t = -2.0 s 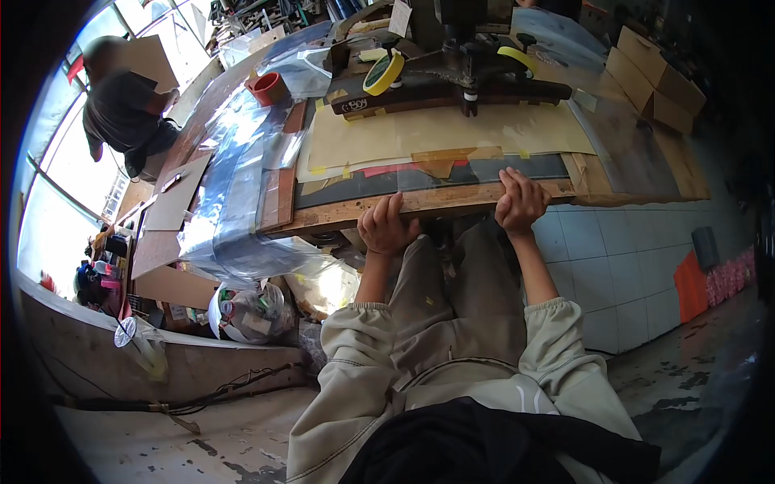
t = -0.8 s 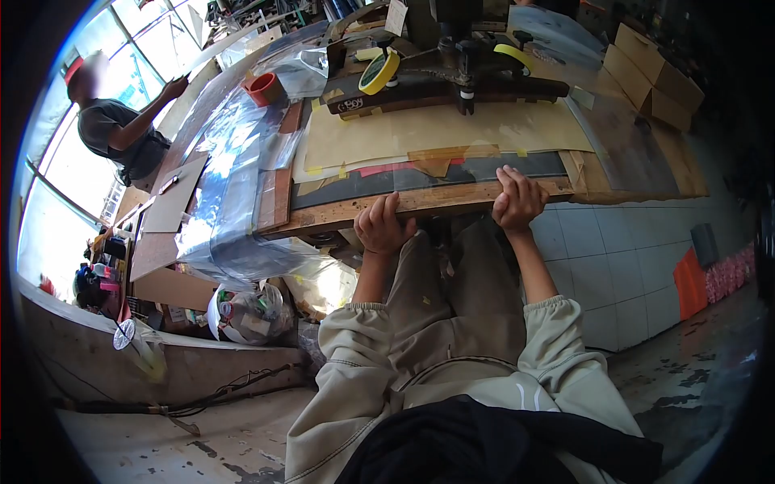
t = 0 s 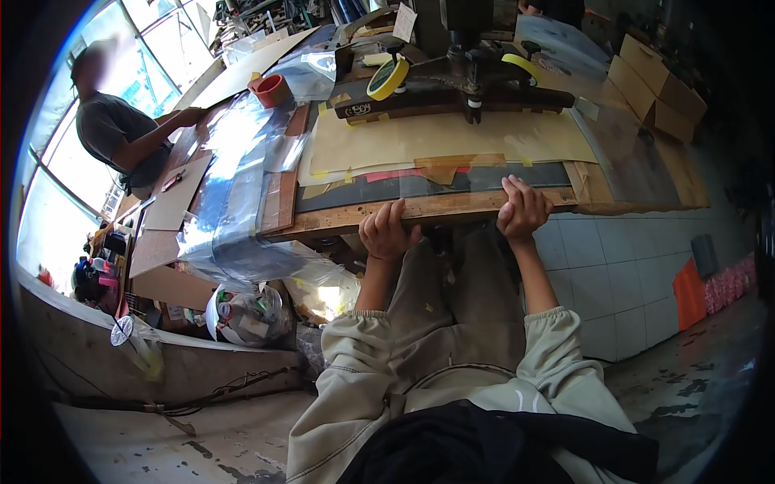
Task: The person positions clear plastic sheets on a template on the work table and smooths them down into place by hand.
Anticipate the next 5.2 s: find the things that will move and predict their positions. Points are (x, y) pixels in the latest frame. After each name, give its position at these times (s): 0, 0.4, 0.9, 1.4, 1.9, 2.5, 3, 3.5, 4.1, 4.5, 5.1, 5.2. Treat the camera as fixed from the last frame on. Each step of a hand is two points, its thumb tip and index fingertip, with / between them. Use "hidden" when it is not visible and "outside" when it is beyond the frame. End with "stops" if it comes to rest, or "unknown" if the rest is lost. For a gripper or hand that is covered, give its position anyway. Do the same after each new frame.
clear plastic sheet: (455, 185) (454, 185) (455, 187) (463, 203) (466, 191) (471, 178) (475, 175) (457, 190) (458, 164) (457, 173) stops
left hand: (421, 223)/(398, 198) (422, 227)/(398, 199) (411, 232)/(403, 208) (411, 230)/(410, 209) (411, 212)/(407, 195) (424, 196)/(416, 190) (440, 227)/(428, 219) (366, 264)/(393, 220) (400, 162)/(399, 126) (400, 170)/(402, 130) (397, 159)/(400, 145) (397, 160)/(401, 148)
right hand: (509, 198)/(506, 178) (509, 197)/(506, 179) (501, 202)/(506, 182) (508, 223)/(492, 192) (536, 192)/(513, 176) (539, 173)/(522, 165) (548, 190)/(533, 181) (572, 255)/(530, 225) (523, 146)/(510, 121) (530, 153)/(515, 133) (532, 150)/(523, 138) (533, 151)/(522, 140)

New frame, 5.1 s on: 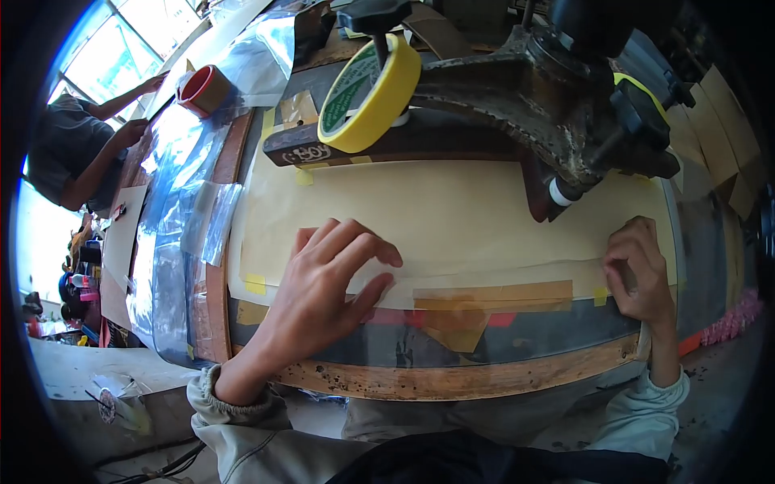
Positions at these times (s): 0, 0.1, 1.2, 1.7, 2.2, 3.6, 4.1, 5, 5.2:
clear plastic sheet: (494, 336) (496, 339) (521, 348) (522, 346) (524, 345) (525, 348) (526, 343) (554, 458) (553, 466)
left hand: (381, 285)/(389, 262) (381, 286)/(390, 271) (400, 349)/(369, 318) (399, 346)/(362, 301) (399, 346)/(358, 286) (436, 330)/(470, 288) (429, 333)/(459, 297) (551, 425)/(560, 419) (554, 437)/(556, 430)
right hand: (611, 268)/(609, 255) (611, 270)/(606, 259) (599, 323)/(616, 318) (603, 320)/(623, 286) (606, 321)/(630, 286) (597, 312)/(591, 268) (602, 309)/(599, 272) (628, 425)/(642, 424) (641, 423)/(649, 414)

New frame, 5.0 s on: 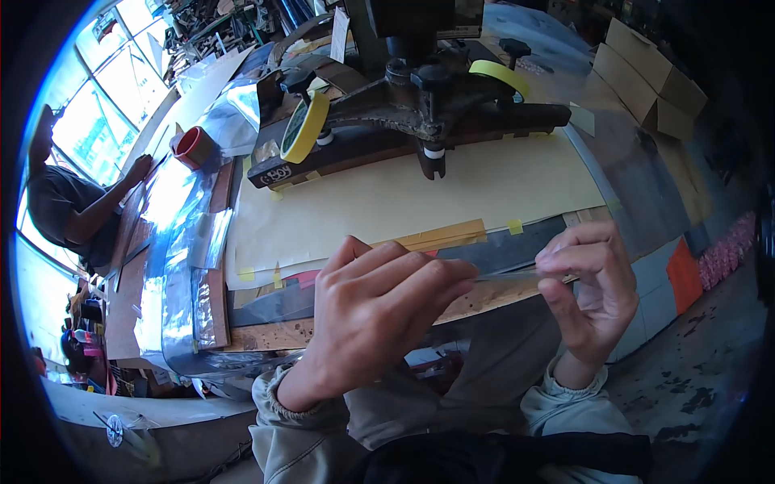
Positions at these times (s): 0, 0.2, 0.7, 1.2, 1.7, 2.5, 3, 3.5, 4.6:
clear plastic sheet: (472, 317) (469, 319) (463, 299) (458, 275) (463, 234) (369, 56) (389, 47) (371, 60) (464, 336)
left hand: (456, 288)/(456, 274) (453, 287)/(450, 278) (438, 241)/(442, 248) (430, 234)/(442, 232) (386, 237)/(384, 212) (195, 93)/(200, 47) (204, 89)/(210, 59) (210, 94)/(217, 54) (329, 441)/(337, 413)
right hand: (533, 270)/(545, 263) (539, 259)/(547, 251) (548, 211)/(532, 215) (532, 207)/(521, 205) (565, 165)/(558, 169) (588, 12)/(582, 2) (574, 3)/outside (569, 11)/(572, 5) (628, 338)/(630, 330)

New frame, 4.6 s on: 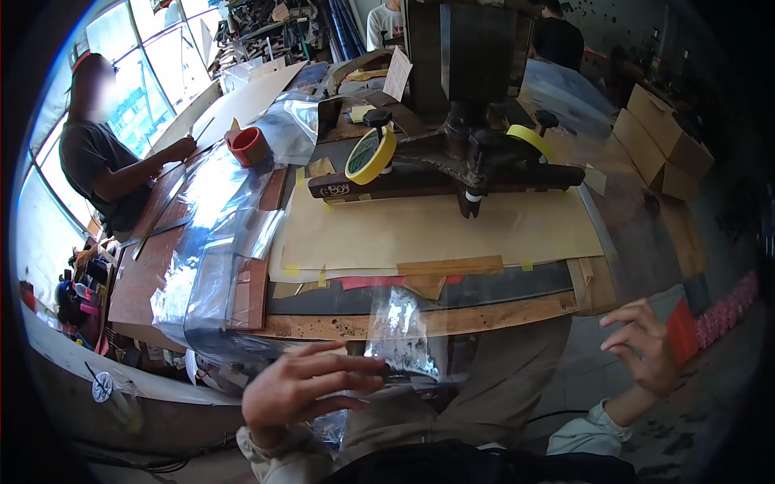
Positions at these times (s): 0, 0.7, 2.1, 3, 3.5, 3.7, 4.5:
clear plastic sheet: (484, 333) (466, 284) (461, 284) (454, 275) stops
left hand: (361, 412)/(375, 387) (427, 337)/(419, 290) (402, 304)/(403, 277) (399, 281)/(406, 256) stops
right hand: (609, 354)/(610, 346) (513, 327)/(532, 278) (519, 279)/(532, 256) (517, 266)/(527, 241) stops

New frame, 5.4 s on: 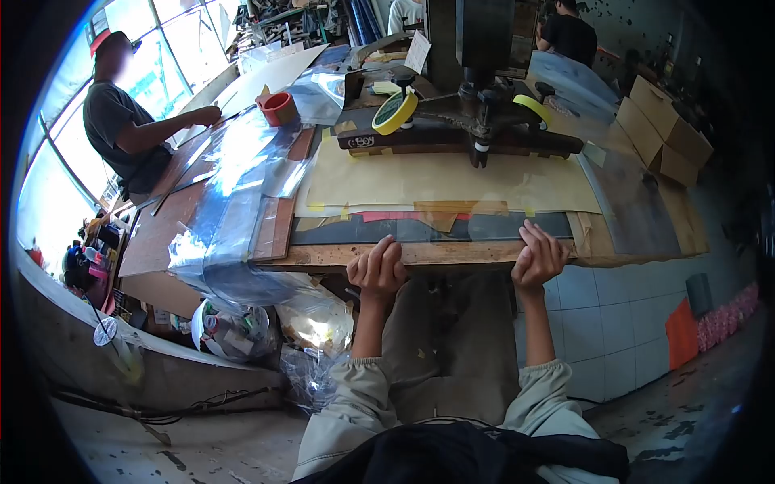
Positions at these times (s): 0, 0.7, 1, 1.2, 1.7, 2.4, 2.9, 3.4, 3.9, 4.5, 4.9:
left hand: (396, 256)/(395, 243) (414, 265)/(395, 244) stops

